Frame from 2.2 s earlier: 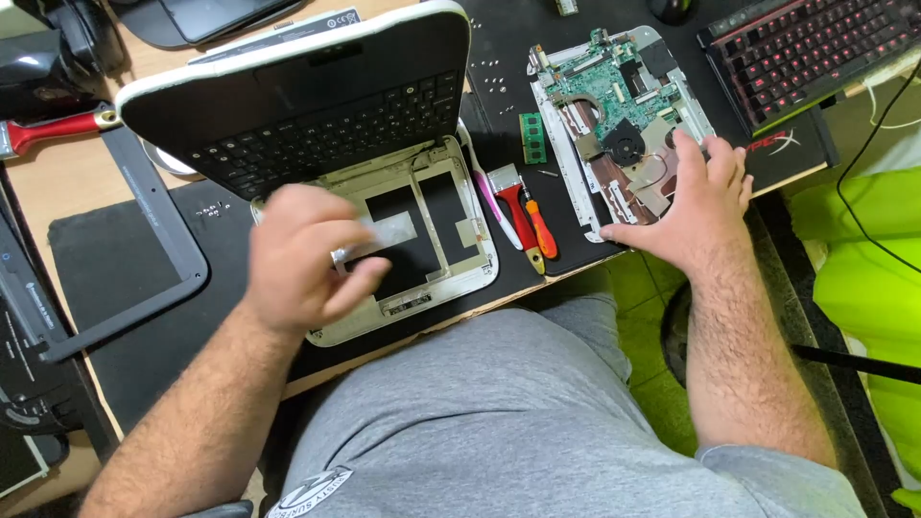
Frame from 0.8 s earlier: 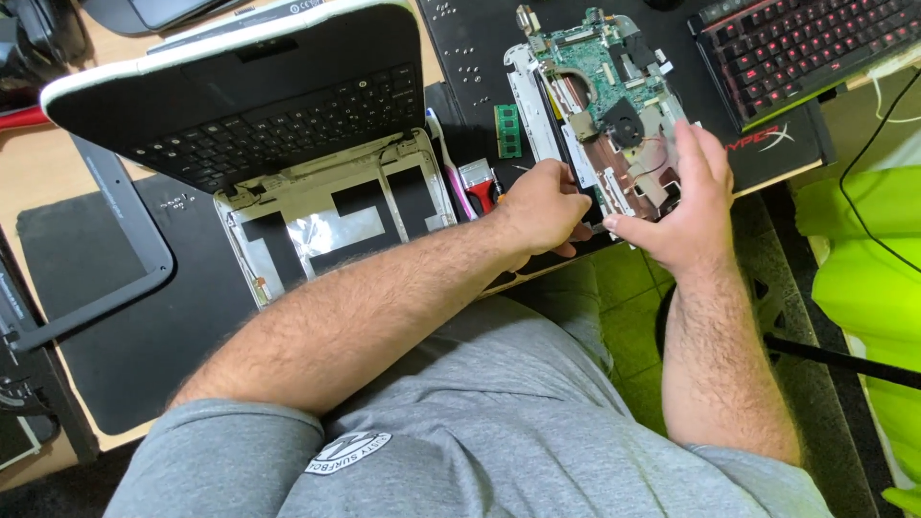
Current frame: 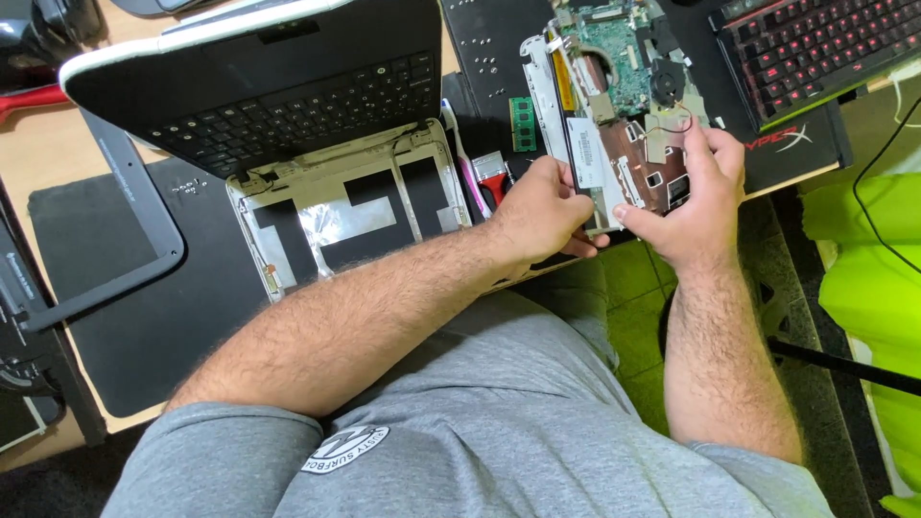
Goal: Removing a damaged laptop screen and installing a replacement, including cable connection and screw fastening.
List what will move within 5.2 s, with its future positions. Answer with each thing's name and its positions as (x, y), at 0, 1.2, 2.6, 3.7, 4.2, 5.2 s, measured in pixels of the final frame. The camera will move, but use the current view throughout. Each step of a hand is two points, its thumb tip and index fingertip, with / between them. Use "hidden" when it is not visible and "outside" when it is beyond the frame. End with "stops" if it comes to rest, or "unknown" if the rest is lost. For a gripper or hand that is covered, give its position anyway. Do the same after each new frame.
laptop chassis with green motherboard: (642, 94) (659, 83) (647, 91) (364, 181) stops
silver-framed LCD panel: (581, 129) (571, 94) (542, 178) (406, 335) (402, 328) (349, 349)
left hand: (581, 206)/(587, 193) (572, 188)/(557, 177) (465, 287)/(459, 277) (309, 410)/(308, 413) (280, 319)/(260, 259) (195, 412)/(195, 426)
right hand: (616, 212)/(692, 115) (630, 189)/(709, 110) (610, 200)/(676, 115) (507, 268)/(470, 231) (488, 250)/(442, 218) (498, 297)/(493, 286)

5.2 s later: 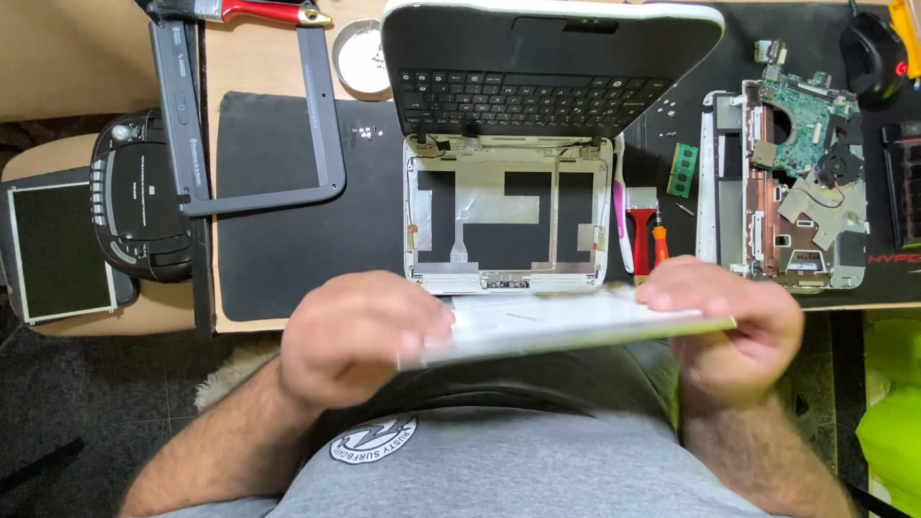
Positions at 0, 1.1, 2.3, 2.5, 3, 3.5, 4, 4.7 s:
silver-framed LCD panel: (554, 325) (573, 301) (619, 239) (670, 219) (599, 203) (693, 204) (653, 213) (652, 202)
thin display cable: (555, 204) (555, 204) (555, 204) (555, 204) (555, 204) (555, 204) (494, 154) (561, 181)
left hand: (405, 337)/(422, 349) (456, 230)/(472, 207) (478, 233)/(475, 198) (523, 284)/(513, 250) (534, 271)/(538, 245) (457, 140)/(450, 155) (486, 165)/(484, 170) (553, 183)/(555, 171)
right hand: (686, 323)/(698, 311) (682, 321)/(655, 294) (729, 354)/(652, 256) (619, 300)/(636, 268) (613, 322)/(633, 275) (703, 303)/(756, 276) (676, 303)/(714, 274) (651, 295)/(692, 267)

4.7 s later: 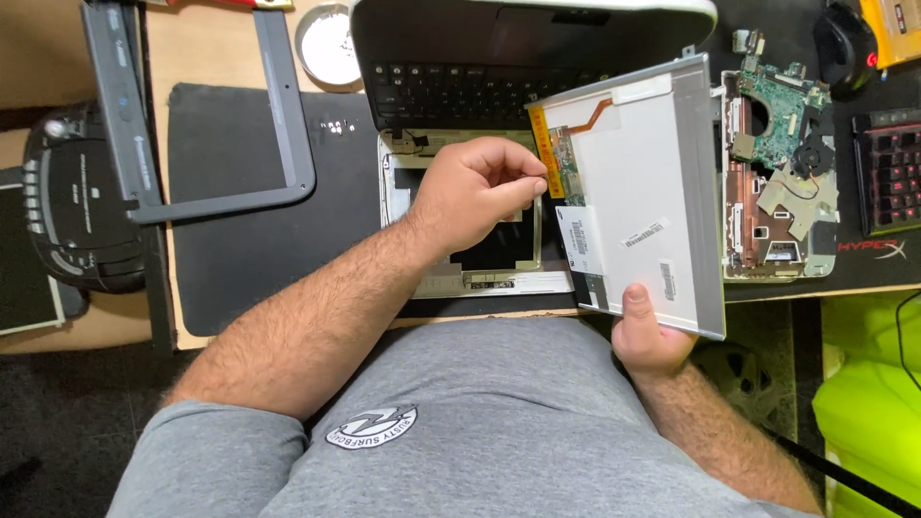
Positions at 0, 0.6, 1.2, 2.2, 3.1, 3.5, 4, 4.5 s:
thin display cable: (544, 181) (510, 182) (509, 182) (502, 185) (493, 181) (493, 183) (497, 185) (486, 185)
left hand: (536, 184)/(538, 171) (525, 187)/(526, 165) (529, 184)/(527, 177) (521, 188)/(518, 172) (530, 181)/(509, 175) (533, 182)/(508, 174) (535, 183)/(515, 176) (527, 182)/(508, 183)
right hand: (633, 293)/(673, 264) (619, 289)/(653, 259) (606, 282)/(646, 253) (602, 296)/(626, 270) (602, 295)/(660, 255) (596, 293)/(649, 249) (589, 297)/(636, 248) (590, 291)/(630, 240)

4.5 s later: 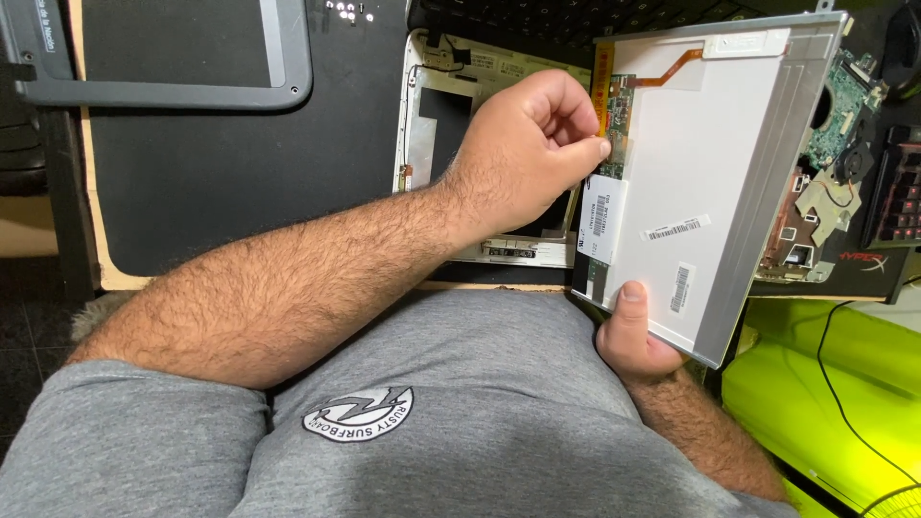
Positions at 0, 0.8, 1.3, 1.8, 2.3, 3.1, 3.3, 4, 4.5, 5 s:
silver-framed LCD panel: (699, 184) (699, 187) (652, 183) (538, 173) (526, 172) stops
thin display cable: (607, 147) (602, 148) (595, 138) (649, 91) stops
left hand: (604, 142)/(586, 140) (605, 142)/(593, 129) (587, 103)/(559, 129) (454, 106)/(436, 122) (454, 122)/(455, 73) (455, 149)/(447, 71) (455, 160)/(444, 98) (406, 104)/(406, 95) (407, 88)/(405, 100) (419, 140)/(418, 106)
right hand: (633, 279)/(695, 230) (612, 282)/(637, 229) (645, 279)/(651, 267) (625, 193)/(621, 179) (646, 203)/(628, 159) (635, 216)/(629, 183) (585, 256)/(628, 184) (580, 259)/(620, 188) (585, 259)/(614, 197) (584, 262)/(601, 227)

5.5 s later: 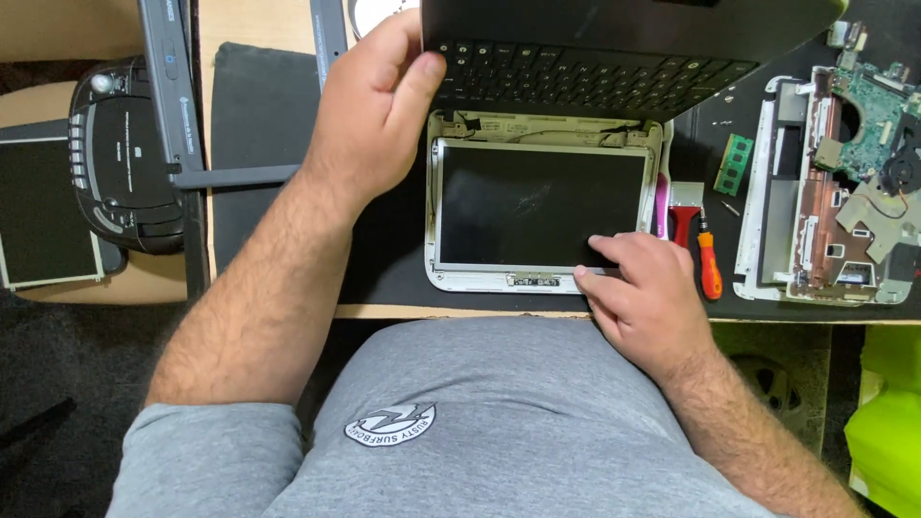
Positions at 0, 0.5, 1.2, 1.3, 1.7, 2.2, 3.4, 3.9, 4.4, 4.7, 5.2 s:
thin display cable: (561, 134) (561, 134) (561, 134) (561, 134) (561, 134) (532, 112) (572, 128) (571, 138) (563, 141) stops
orange and red screwdriver: (709, 262) (709, 262) (709, 262) (709, 262) (709, 262) (709, 262) (709, 262) (709, 262) (709, 262) (709, 262) (746, 253)
left hand: (431, 57)/(460, 29) (427, 13)/(407, 57) (536, 220)/(554, 167) (528, 228)/(535, 174) (483, 209)/(483, 163) (484, 205)/(478, 154) (522, 232)/(542, 151) (521, 233)/(538, 153) (517, 234)/(540, 158) (522, 228)/(541, 168) (533, 243)/(541, 216)
right hand: (587, 286)/(580, 274) (571, 289)/(568, 282) (569, 268)/(592, 216) (567, 268)/(589, 215) (572, 221)/(578, 179) (546, 183)/(547, 146) (593, 195)/(612, 137) (589, 196)/(608, 147) (759, 150)/(760, 125) (708, 255)/(718, 230) (746, 275)/(752, 247)

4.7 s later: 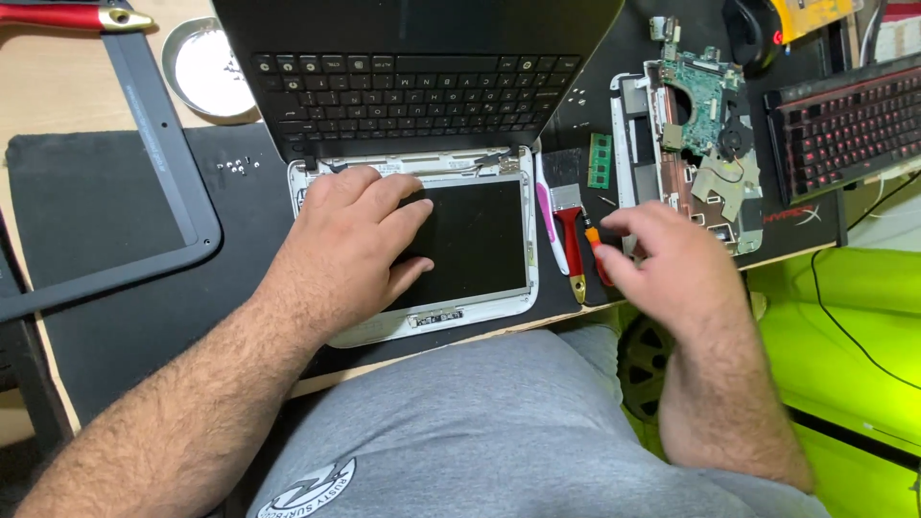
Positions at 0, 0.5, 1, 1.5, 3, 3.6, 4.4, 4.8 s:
orange and red screwdriver: (596, 250) (631, 240) (524, 260) (519, 271) (489, 277) (489, 275) (488, 276) (539, 269)
tiny silver screw: hidden hidden hidden hidden hidden (248, 188) (441, 251) (437, 225)
left hand: (422, 268)/(424, 208) (434, 284)/(436, 254) (444, 276)/(432, 271) (436, 281)/(427, 279) (238, 191)/(245, 184) (239, 193)/(246, 186) (435, 240)/(442, 245) (432, 219)/(407, 194)
right hand: (598, 253)/(601, 227) (633, 264)/(633, 236) (534, 267)/(544, 264) (524, 284)/(543, 269) (492, 287)/(503, 279) (491, 286)/(503, 278) (492, 285)/(505, 277) (550, 288)/(578, 284)

